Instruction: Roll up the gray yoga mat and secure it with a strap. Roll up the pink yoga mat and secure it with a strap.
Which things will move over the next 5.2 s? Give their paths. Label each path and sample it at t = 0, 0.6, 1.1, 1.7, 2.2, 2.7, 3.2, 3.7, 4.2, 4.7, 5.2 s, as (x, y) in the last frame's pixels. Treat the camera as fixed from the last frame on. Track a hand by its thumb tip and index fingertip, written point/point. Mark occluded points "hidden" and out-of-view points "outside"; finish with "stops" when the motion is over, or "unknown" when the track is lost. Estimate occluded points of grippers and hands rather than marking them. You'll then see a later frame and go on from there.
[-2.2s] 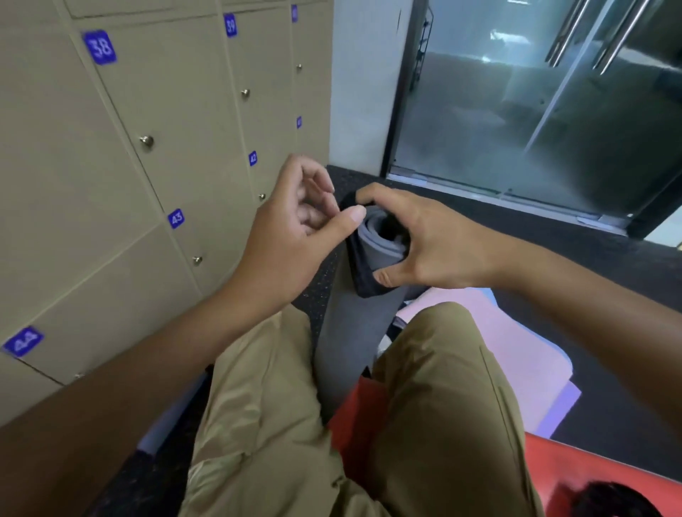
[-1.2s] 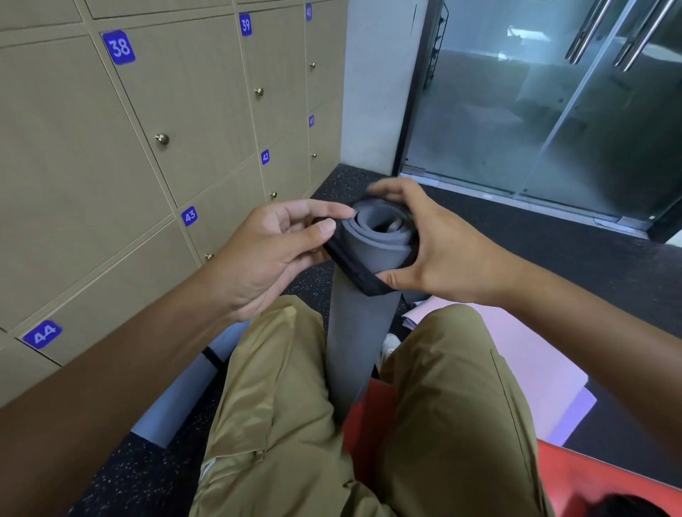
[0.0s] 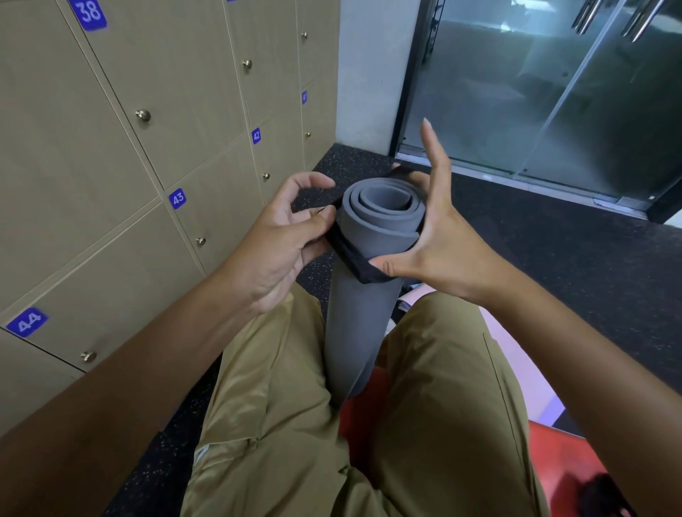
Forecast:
gray yoga mat: (364, 293) (376, 287) (379, 282) (383, 244) (305, 186) (213, 281) (188, 311) (189, 311) (186, 303) stops
black elastic strap: (352, 259) (355, 307) (364, 307) (374, 243) (304, 161) (223, 241) (188, 293) stops
pink and teal yoga mat: (517, 368) (517, 368) (517, 368) (517, 368) (517, 368) (517, 368) (517, 368) (517, 368) (517, 368) (517, 368) (461, 313)
left hand: (333, 211)/(335, 190) (333, 276)/(346, 257) (354, 287)/(346, 266) (392, 246)/(373, 201) (328, 171)/(313, 123) (244, 249)/(228, 220) (211, 294)/(185, 276) (196, 293)/(182, 284) (278, 263)/(272, 254) (366, 266)/(366, 259) (367, 281)/(365, 278)
right hand: (370, 261)/(431, 130) (370, 318)/(403, 237) (369, 307)/(390, 243) (406, 235)/(410, 205) (374, 207)/(379, 177) (326, 241)/(328, 224) (307, 267)/(306, 255) (308, 272)/(307, 259) (341, 257)/(342, 246) (416, 281)/(415, 270) (403, 300)/(397, 290)

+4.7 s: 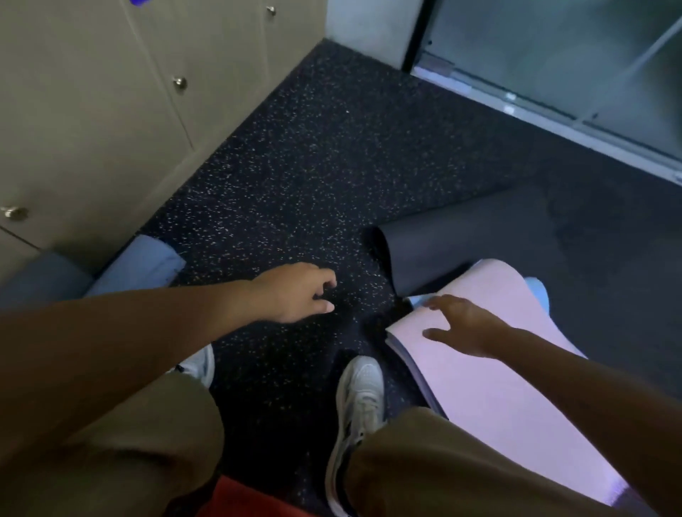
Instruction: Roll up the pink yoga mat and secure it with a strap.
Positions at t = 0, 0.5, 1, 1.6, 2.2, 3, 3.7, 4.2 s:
pink and teal yoga mat: (501, 389) (485, 371) (509, 376) outside hidden hidden hidden hidden
left hand: (333, 305)/(335, 284) (335, 320)/(334, 306) (348, 324)/(345, 312) (601, 343)/(577, 316) unknown
right hand: (425, 332)/(425, 302) (396, 338)/(387, 312) (429, 336)/(415, 317) outside/(664, 351) unknown

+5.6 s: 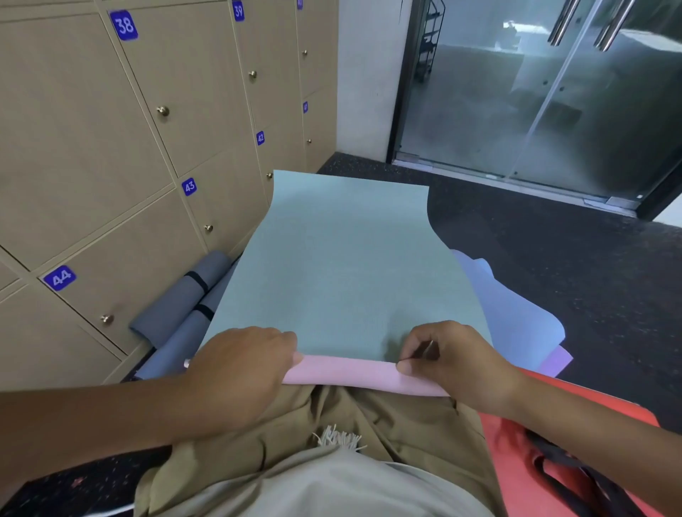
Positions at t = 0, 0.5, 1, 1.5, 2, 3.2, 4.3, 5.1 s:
pink and teal yoga mat: (346, 282) (354, 280) (352, 270) (354, 266) (352, 261) (354, 241) (349, 231) (356, 225)
left hand: (289, 349)/(280, 360) (302, 358)/(307, 354) (310, 356)/(292, 352) (309, 350)/(303, 355) (318, 329)/(301, 340) (326, 313)/(315, 303) (328, 282)/(316, 286) (333, 288)/(320, 271)
right hand: (401, 366)/(406, 372) (404, 355)/(402, 359) (388, 368)/(399, 353) (387, 355)/(397, 350) (396, 336)/(397, 344) (388, 291)/(398, 299) (382, 269)/(391, 278) (378, 267)/(392, 270)

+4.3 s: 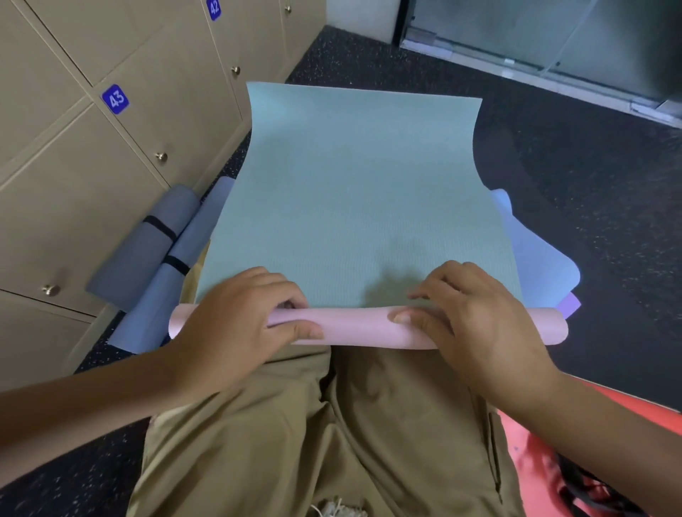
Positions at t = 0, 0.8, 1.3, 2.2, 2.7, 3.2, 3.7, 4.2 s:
pink and teal yoga mat: (357, 229) (367, 215) (375, 211) (369, 194) (369, 184) stops
left hand: (325, 329)/(305, 319) (333, 323)/(311, 283) (333, 272)/(316, 279) (342, 269)/(335, 236) (337, 232)/(340, 212) (341, 245)/(341, 216) (338, 209)/(340, 181) (344, 235)/(323, 189)
right hand: (408, 301)/(417, 300) (403, 298)/(420, 288) (401, 287)/(425, 267) (412, 234)/(425, 240) (399, 235)/(407, 227) (405, 225)/(420, 211) (410, 199)/(407, 201) (404, 182)/(414, 194)

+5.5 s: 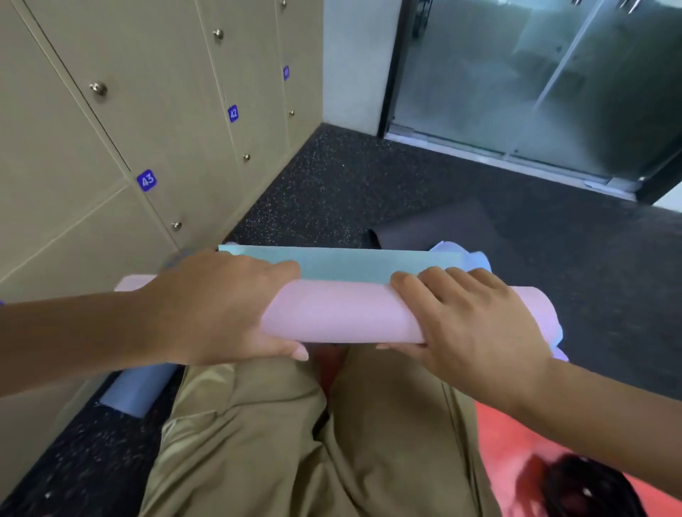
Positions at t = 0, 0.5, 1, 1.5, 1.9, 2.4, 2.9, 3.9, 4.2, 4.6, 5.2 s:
pink and teal yoga mat: (343, 304) (336, 356) (336, 343) (331, 329) (340, 322) (333, 310) (340, 294) (345, 271) (347, 262) (358, 248) (370, 221)
left hand: (305, 355)/(279, 297) (308, 441)/(297, 378) (305, 390)/(303, 363) (308, 350)/(303, 325) (312, 323)/(312, 322) (319, 333)/(306, 299) (320, 282)/(304, 295) (332, 248)/(323, 263) (354, 273)/(336, 244) (364, 273)/(338, 236) (385, 242)/(366, 211)
right hand: (386, 338)/(408, 289) (363, 435)/(397, 377) (357, 390)/(386, 358) (356, 347)/(373, 332) (361, 324)/(388, 322) (352, 286)/(373, 307) (370, 268)/(386, 280) (392, 256)/(397, 255) (386, 239)/(395, 258) (415, 223)/(422, 228) (434, 118)/(454, 83)

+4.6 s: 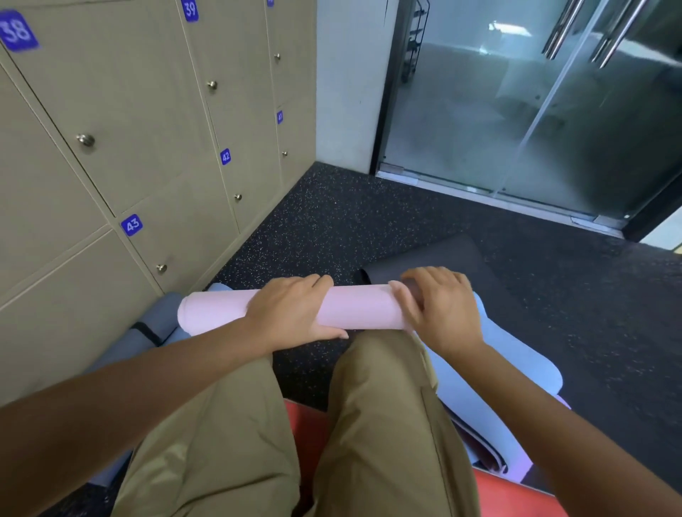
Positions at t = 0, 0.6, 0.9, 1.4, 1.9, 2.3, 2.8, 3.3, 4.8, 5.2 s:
pink and teal yoga mat: (341, 307) (348, 294) (337, 329) (311, 346) (338, 334) (403, 367) (403, 396) (396, 394) (401, 382) (400, 378)
black elastic strap: hidden hidden hidden hidden hidden hidden hidden outside (531, 409) (538, 377)
left hand: (347, 336)/(321, 293) (366, 312)/(346, 275) (392, 332)/(360, 260) (358, 338)/(330, 290) (376, 332)/(354, 287) (446, 395)/(421, 337) (464, 412)/(436, 355) (456, 408)/(426, 353) (449, 405)/(423, 349) (447, 401)/(422, 344)
right hand: (400, 283)/(408, 286) (408, 201)/(430, 160) (336, 255)/(356, 175) (316, 280)/(307, 214) (352, 276)/(347, 214) (504, 356)/(503, 280) outside outside (542, 401)/(536, 371) (525, 359)/(553, 348)

